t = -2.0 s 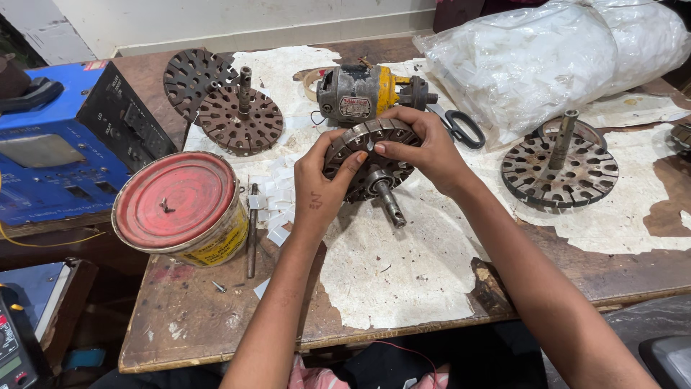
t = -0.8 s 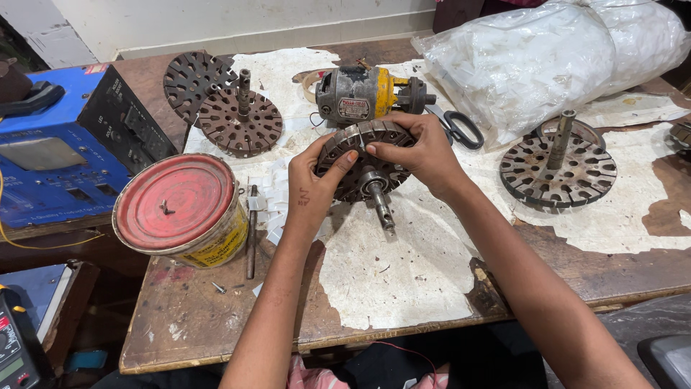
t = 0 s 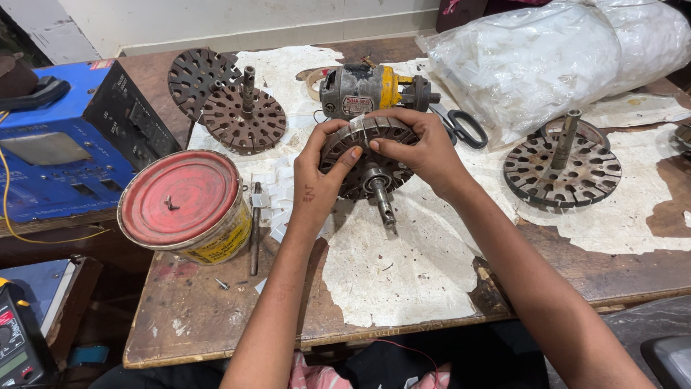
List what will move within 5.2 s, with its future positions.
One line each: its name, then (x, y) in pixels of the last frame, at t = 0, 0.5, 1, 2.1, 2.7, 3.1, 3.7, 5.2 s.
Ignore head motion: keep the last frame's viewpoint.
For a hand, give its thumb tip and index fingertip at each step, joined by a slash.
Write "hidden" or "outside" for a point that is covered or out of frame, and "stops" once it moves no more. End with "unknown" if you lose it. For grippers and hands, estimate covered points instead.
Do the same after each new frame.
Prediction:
slotted metal fan stator with shaft: (370, 161) (370, 161) (370, 162) (362, 158) (371, 161) (370, 161) (375, 163) (374, 176)
left hand: (361, 149)/(351, 128) (363, 148)/(351, 110) (362, 151)/(354, 119) (342, 145)/(334, 127) (352, 150)/(344, 127) (351, 150)/(343, 130) (360, 153)/(352, 133) (358, 152)/(350, 135)
right hand: (373, 145)/(368, 121) (371, 146)/(364, 105) (372, 146)/(368, 120) (373, 143)/(372, 103) (370, 143)/(386, 116) (370, 145)/(387, 118) (374, 149)/(402, 128) (369, 154)/(391, 139)

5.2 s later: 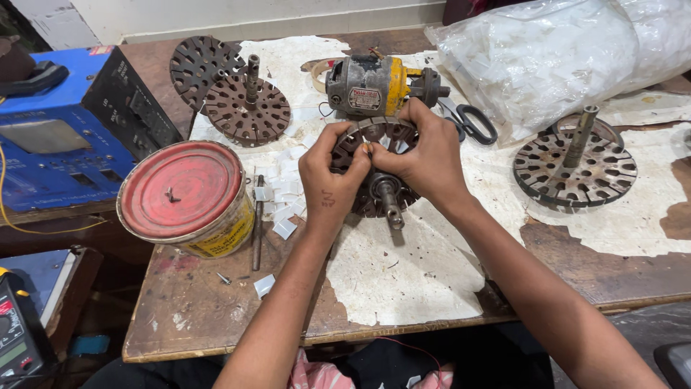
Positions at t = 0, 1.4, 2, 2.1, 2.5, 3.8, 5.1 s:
left hand: (364, 146)/(355, 129) (377, 158)/(368, 129) (370, 154)/(363, 128) (370, 153)/(363, 126) (364, 147)/(356, 126) (355, 143)/(349, 126) (366, 146)/(356, 136)
right hand: (375, 148)/(397, 134) (384, 152)/(376, 141) (395, 134)/(395, 127) (398, 152)/(396, 135) (409, 112)/(393, 125) (403, 113)/(385, 111) (379, 144)/(403, 118)

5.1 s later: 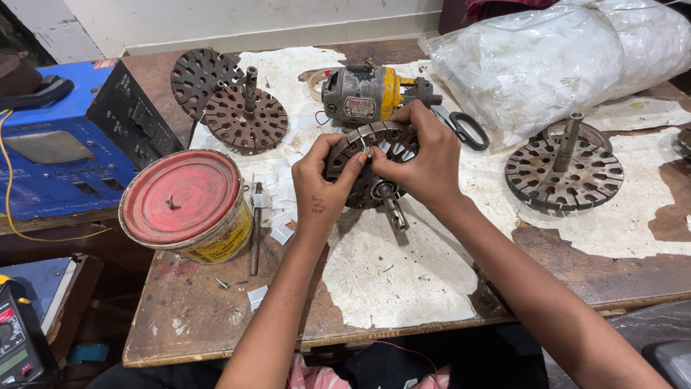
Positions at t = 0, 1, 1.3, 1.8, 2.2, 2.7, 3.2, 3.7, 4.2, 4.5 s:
left hand: (362, 153)/(352, 144) (363, 155)/(359, 132) (368, 164)/(362, 139) (366, 159)/(357, 141) (362, 158)/(351, 128) (364, 145)/(348, 131) (370, 151)/(356, 140) (362, 148)/(347, 151) (353, 144)/(337, 151) (350, 148)/(345, 131)
right hand: (375, 151)/(397, 126) (376, 152)/(395, 129) (383, 161)/(392, 130) (375, 161)/(389, 127) (375, 159)/(387, 129) (384, 139)/(371, 136) (379, 143)/(373, 141) (416, 145)/(413, 141) (396, 125)/(379, 124) (368, 154)/(373, 135)

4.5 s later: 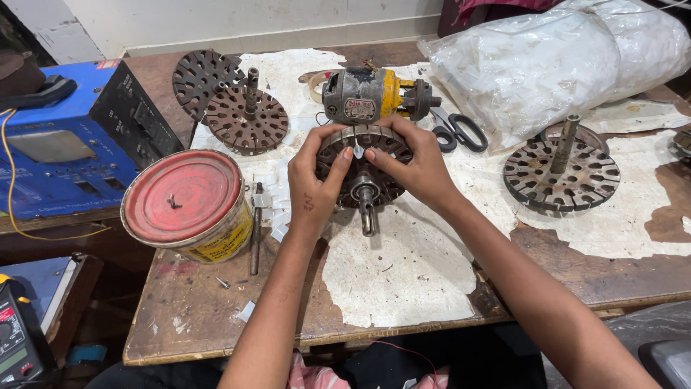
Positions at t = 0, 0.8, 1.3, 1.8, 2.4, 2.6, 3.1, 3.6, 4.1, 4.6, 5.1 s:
left hand: (350, 149)/(345, 132) (360, 156)/(350, 147) (357, 157)/(348, 147) (363, 156)/(351, 146) (360, 153)/(350, 143) (360, 160)/(351, 146) (356, 155)/(345, 151) (354, 155)/(346, 148) (355, 158)/(347, 133) (358, 162)/(346, 135) (362, 157)/(349, 139)
right hand: (368, 155)/(373, 136) (371, 158)/(383, 146) (376, 159)/(378, 142) (376, 159)/(393, 143) (372, 156)/(387, 135) (380, 159)/(383, 135) (367, 158)/(376, 134) (369, 160)/(375, 135) (366, 157)/(374, 134) (399, 129)/(373, 136) (382, 143)/(374, 142)

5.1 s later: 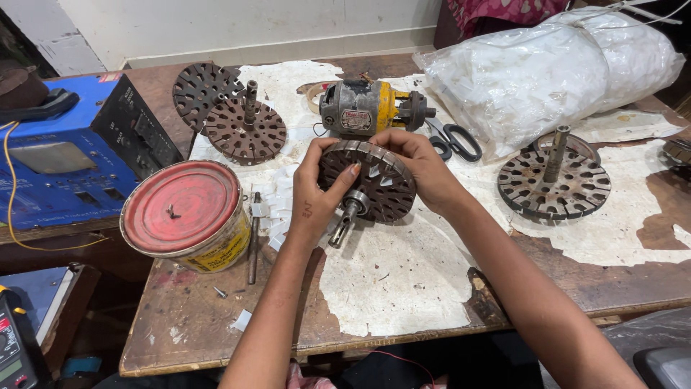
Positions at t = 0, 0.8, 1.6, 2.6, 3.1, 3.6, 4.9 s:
left hand: (358, 166)/(346, 148) (353, 164)/(336, 160) (351, 167)/(337, 140) (365, 172)/(342, 171) (362, 168)/(341, 170) (358, 169)/(338, 138) (360, 171)/(358, 139)
right hand: (378, 152)/(371, 151) (404, 160)/(394, 156) (371, 169)/(370, 147) (377, 175)/(379, 149) (374, 173)/(375, 145) (371, 169)/(371, 142) (391, 136)/(372, 146)

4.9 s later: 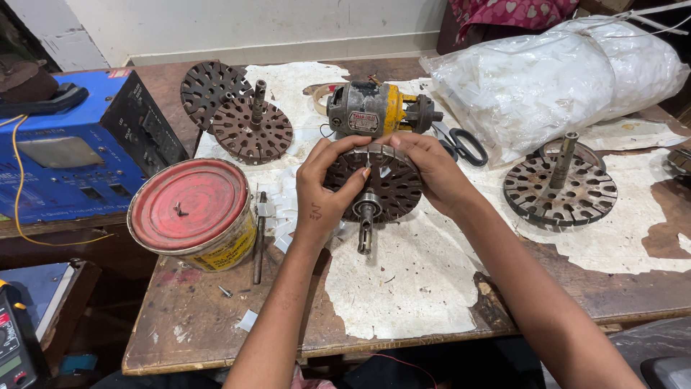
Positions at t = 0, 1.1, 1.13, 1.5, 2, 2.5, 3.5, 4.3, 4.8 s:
left hand: (365, 174)/(365, 141) (382, 182)/(370, 146) (382, 183)/(370, 146) (379, 180)/(367, 144) (366, 172)/(351, 150) (361, 164)/(350, 146) (365, 165)/(356, 143) (363, 164)/(344, 147) (366, 167)/(342, 155)
right hand: (397, 139)/(377, 148) (387, 153)/(380, 158) (387, 154)/(380, 158) (387, 149)/(380, 153) (405, 130)/(391, 138) (398, 138)/(364, 145) (384, 145)/(371, 143) (381, 167)/(374, 149) (380, 170)/(382, 153)

